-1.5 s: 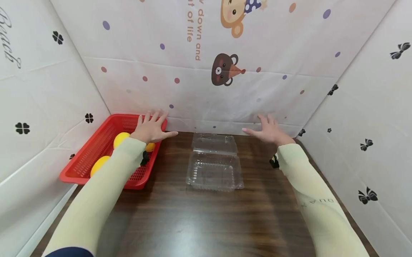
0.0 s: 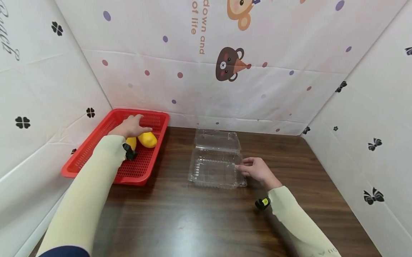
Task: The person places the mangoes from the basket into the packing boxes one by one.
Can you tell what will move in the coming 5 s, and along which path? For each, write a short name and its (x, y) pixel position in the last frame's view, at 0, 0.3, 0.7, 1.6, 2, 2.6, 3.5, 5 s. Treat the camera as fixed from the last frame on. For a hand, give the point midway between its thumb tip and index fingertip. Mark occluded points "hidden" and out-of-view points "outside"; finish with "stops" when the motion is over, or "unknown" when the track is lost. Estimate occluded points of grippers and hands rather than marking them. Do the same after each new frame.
long curved yellow mango: (131, 143) (131, 143) (131, 143) (132, 139) (133, 139) (133, 138) (138, 128) (187, 129)
left hand: (146, 124) (137, 127) (131, 130) (128, 141) (127, 138) (130, 144) (132, 135) (180, 132)

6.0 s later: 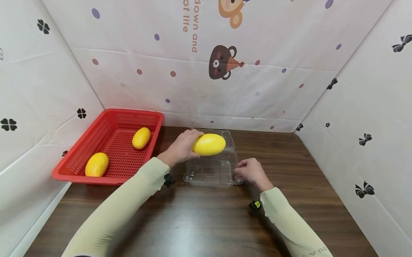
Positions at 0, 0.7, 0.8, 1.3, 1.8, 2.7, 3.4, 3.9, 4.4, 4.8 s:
long curved yellow mango: (207, 145) (212, 151) (213, 151) (212, 158) stops
left hand: (203, 146) (207, 152) (208, 152) (208, 158) (207, 159) (207, 157) (207, 157) (197, 149) (181, 132) (160, 122)

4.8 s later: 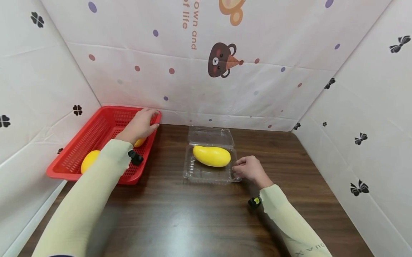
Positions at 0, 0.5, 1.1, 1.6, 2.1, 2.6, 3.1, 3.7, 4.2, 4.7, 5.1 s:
oval yellow mango: (139, 141) (139, 141) (139, 136) (140, 134) (141, 133) (141, 134) (139, 126) (150, 118) (172, 127) (186, 136) (193, 142)
left hand: (158, 120) (142, 123) (135, 135) (136, 137) (139, 141) (138, 138) (134, 127) (147, 118) (167, 127) (182, 137) (188, 144)

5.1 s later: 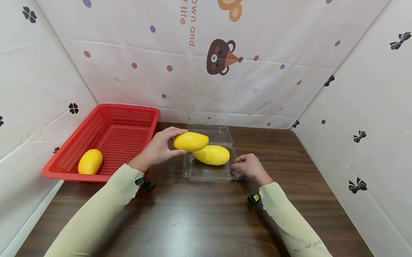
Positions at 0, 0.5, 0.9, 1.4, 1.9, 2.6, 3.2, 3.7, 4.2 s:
oval yellow mango: (191, 141) (198, 152) (202, 160) (202, 165) (201, 167) (204, 169) stops
left hand: (187, 143) (195, 153) (199, 160) (200, 166) (200, 168) (197, 171) (193, 164) (183, 151) (159, 133)

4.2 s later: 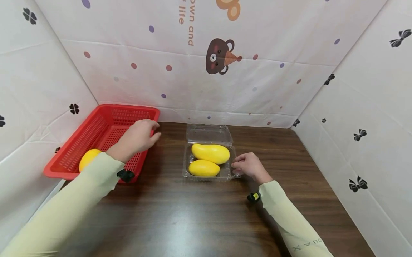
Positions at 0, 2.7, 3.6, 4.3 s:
oval yellow mango: (89, 160) hidden (116, 147) (132, 132)

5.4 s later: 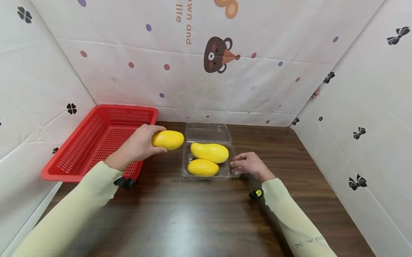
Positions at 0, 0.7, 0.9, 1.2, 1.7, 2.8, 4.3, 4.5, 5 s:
oval yellow mango: (168, 140) (210, 162) (215, 164) (220, 166) stops
left hand: (166, 141) (210, 163) (215, 165) (221, 165) (224, 168) unknown
right hand: (233, 164) (233, 164) (233, 163) (233, 162) (234, 161) (237, 149) (232, 143) stops

